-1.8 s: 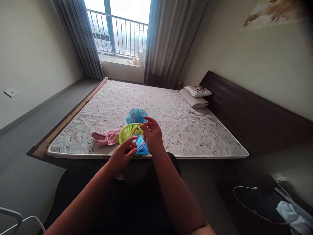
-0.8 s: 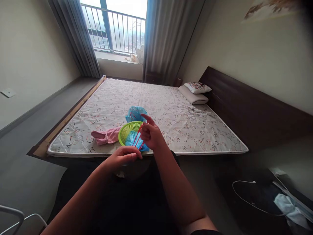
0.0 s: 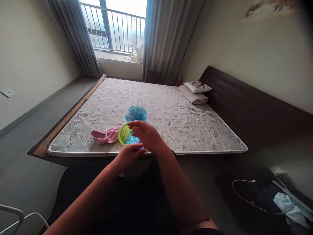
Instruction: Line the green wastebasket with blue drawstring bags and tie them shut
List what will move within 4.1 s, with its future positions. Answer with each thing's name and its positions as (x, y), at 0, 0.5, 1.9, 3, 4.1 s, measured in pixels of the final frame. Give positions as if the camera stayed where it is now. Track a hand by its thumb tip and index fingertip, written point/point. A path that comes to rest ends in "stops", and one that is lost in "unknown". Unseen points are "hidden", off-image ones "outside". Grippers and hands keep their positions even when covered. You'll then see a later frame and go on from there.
left hand: (146, 150)/(146, 150) (138, 145)/(137, 150) (131, 140)/(132, 143) (125, 142)/(128, 140) (99, 132)/(96, 136)
right hand: (133, 128)/(127, 125) (139, 140)/(132, 136) (132, 141)/(130, 134) (145, 129)/(144, 130) (167, 124)/(167, 126)

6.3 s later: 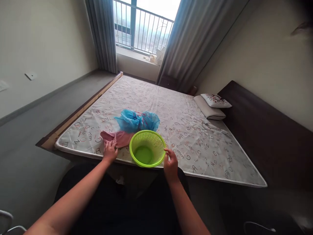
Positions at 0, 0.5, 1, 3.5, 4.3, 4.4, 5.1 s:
blue drawstring bag: (150, 121) (150, 121) (150, 121) (150, 121) (154, 123) (154, 125) (152, 135)
green wastebasket: (148, 149) (151, 148) (155, 155) (163, 150) (181, 143) stops
pink cloth: (117, 138) (129, 138) (142, 138) (114, 134) stops
right hand: (165, 153)/(163, 149) (162, 163)/(160, 160) (165, 162)/(163, 158) (175, 149)/(179, 146) (193, 151)/(199, 147) (186, 148)/(189, 143) (148, 138)/(148, 136)

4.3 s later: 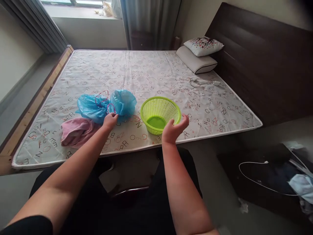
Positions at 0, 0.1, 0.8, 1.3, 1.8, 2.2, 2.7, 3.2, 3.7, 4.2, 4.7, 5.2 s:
blue drawstring bag: (123, 103) (121, 105) (117, 120) (117, 121) (118, 122) (118, 123) stops
left hand: (117, 116)/(117, 118) (112, 118)/(111, 121) (111, 122)/(104, 113) (117, 124)/(114, 124) (114, 124)/(112, 125) (111, 121)/(110, 123) (117, 125)/(116, 122) (118, 122)/(117, 125) (120, 124)/(120, 124) (120, 125)/(120, 125) (120, 126)/(121, 125) (118, 126)/(119, 127)
right hand: (172, 120)/(179, 114) (160, 121)/(161, 113) (113, 125)/(115, 122) (115, 122)/(120, 123) (124, 119)/(124, 114) (121, 121)/(120, 122) (122, 121)/(121, 120) (120, 121)/(122, 123) (119, 123)/(121, 124) (124, 121)/(125, 122) (121, 123)/(119, 124) (124, 124)/(123, 124)

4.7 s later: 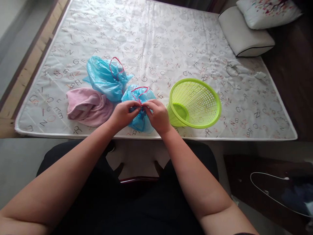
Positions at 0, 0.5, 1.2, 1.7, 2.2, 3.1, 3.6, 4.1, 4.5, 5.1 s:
left hand: (140, 108)/(141, 108) (139, 109)/(139, 110) (138, 108)/(139, 107) (136, 107)/(139, 106) (140, 108)/(141, 108) (140, 110)/(141, 112) (142, 111)/(143, 111) (141, 111)/(142, 112) (134, 108)/(136, 109) (139, 105)/(139, 105)
right hand: (144, 106)/(140, 106) (147, 107)/(145, 107) (141, 107)/(142, 107) (144, 109)/(143, 110) (144, 110)/(141, 111) (143, 110)/(141, 111) (145, 110)/(144, 111) (144, 110)/(144, 111) (152, 106)/(152, 107) (147, 107)/(147, 108)

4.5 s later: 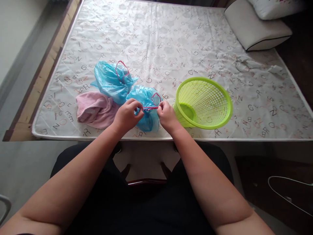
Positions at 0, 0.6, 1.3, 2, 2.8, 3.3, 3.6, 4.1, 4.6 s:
blue drawstring bag: (144, 108) (144, 107) (143, 107) (144, 108) (147, 112) (144, 107) (144, 106) (136, 105) (143, 112)
left hand: (140, 110)/(142, 111) (145, 107)/(145, 107) (147, 110)/(147, 104) (121, 89)/(133, 100) (149, 107)/(152, 109) (130, 96)/(129, 95) (135, 101)/(131, 91) (110, 86)/(112, 87) (136, 100)/(131, 108)
right hand: (158, 107)/(158, 108) (153, 108)/(153, 109) (152, 108)/(152, 110) (159, 105)/(158, 106) (156, 105)/(155, 105) (158, 112)/(154, 109) (161, 106)/(157, 104) (162, 109)/(157, 104) (152, 112)/(149, 108)

